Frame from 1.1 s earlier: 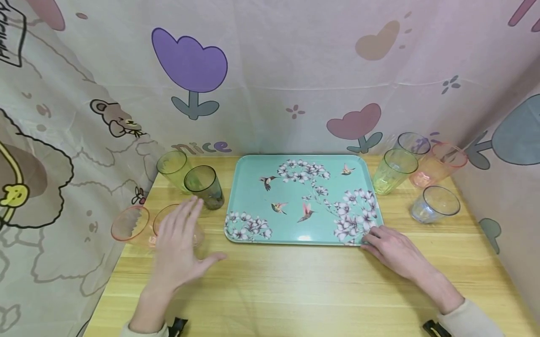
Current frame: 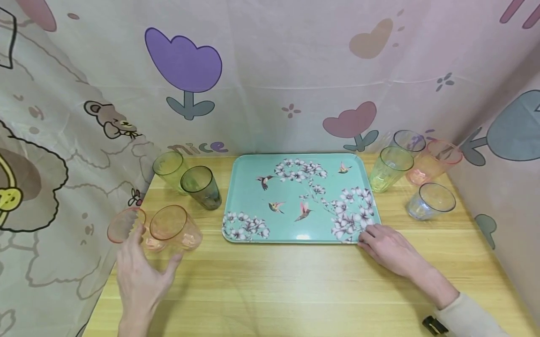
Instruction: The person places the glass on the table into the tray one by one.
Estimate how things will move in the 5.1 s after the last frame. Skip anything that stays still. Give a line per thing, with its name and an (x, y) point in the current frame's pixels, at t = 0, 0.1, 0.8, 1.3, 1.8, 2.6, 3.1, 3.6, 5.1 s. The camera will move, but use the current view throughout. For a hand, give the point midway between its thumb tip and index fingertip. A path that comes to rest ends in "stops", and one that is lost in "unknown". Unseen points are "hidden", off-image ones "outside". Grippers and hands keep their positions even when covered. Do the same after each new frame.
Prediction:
short pink glass: (176, 228) (176, 228) (176, 228) (175, 228) (176, 228) (187, 226) (196, 219) (218, 207) (265, 177)
left hand: (150, 241) (151, 241) (159, 240) (166, 238) (167, 236) (179, 239) (189, 230) (210, 216) (260, 181)

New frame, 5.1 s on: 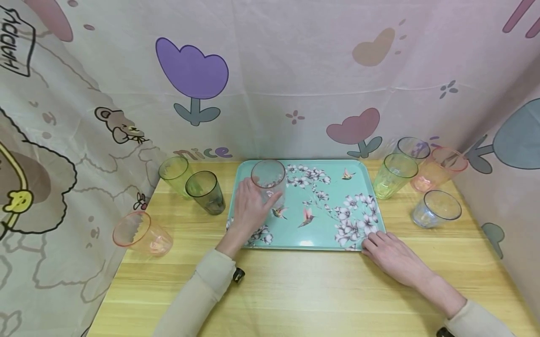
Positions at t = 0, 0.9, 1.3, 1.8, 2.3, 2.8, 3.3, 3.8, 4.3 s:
short pink glass: (269, 182) (281, 174) (285, 170) (290, 167) stops
left hand: (264, 185) (276, 178) (279, 174) (283, 172) (288, 170) (289, 170) (286, 167) (286, 166) (280, 167)

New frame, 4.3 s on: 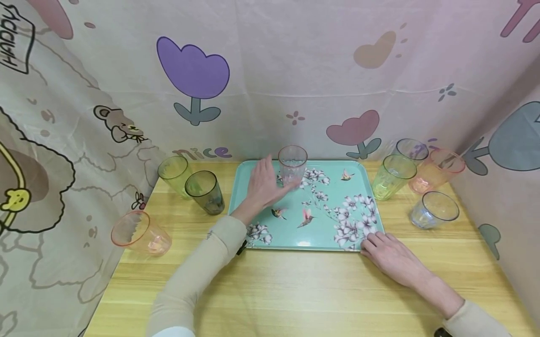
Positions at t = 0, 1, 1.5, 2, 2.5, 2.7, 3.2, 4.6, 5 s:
left hand: (280, 167) (262, 187) (231, 190) (194, 190) (191, 198) (191, 200) (194, 202) (197, 201) (199, 198)

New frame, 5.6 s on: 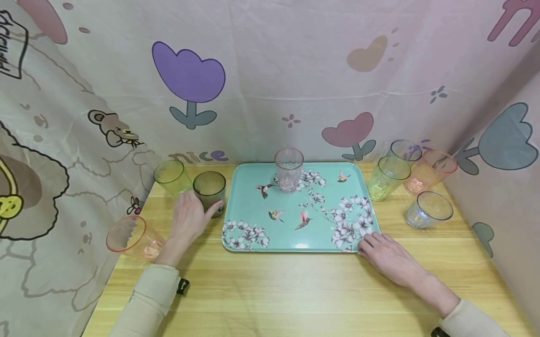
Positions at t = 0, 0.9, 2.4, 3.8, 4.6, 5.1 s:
dark gray glass: (211, 192) (222, 183) (249, 173) stops
left hand: (201, 202) (210, 194) (240, 182) (245, 177) (235, 174) (222, 181)

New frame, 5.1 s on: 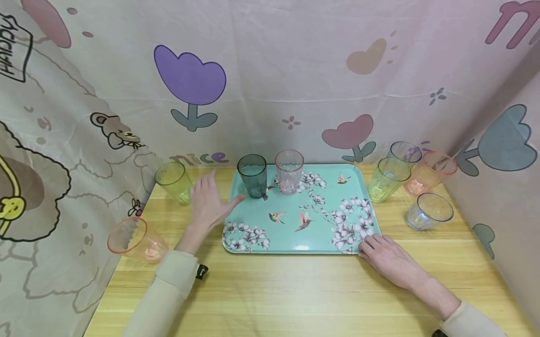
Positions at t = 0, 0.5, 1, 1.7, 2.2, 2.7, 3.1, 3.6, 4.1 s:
light green glass: (176, 183) (176, 183) (176, 183) (176, 183) (175, 180) (176, 180) (181, 179) (189, 179) (198, 183)
left hand: (223, 182) (194, 184) (174, 186) (167, 183) (167, 185) (167, 185) (172, 185) (180, 186) (188, 190)

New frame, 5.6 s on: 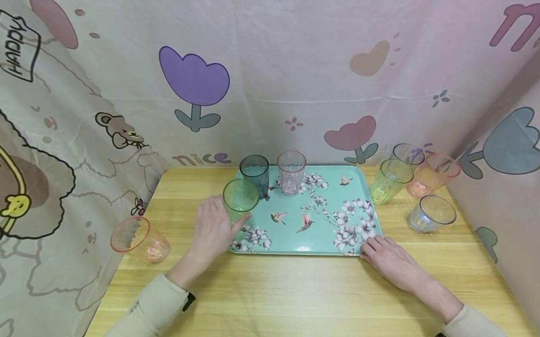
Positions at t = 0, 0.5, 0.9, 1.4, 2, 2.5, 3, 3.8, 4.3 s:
light green glass: (241, 202) (262, 207) (276, 211) (288, 208) (294, 207) stops
left hand: (230, 211) (251, 213) (265, 217) (277, 214) (285, 212) (286, 211) (287, 210) (271, 214) (240, 216)

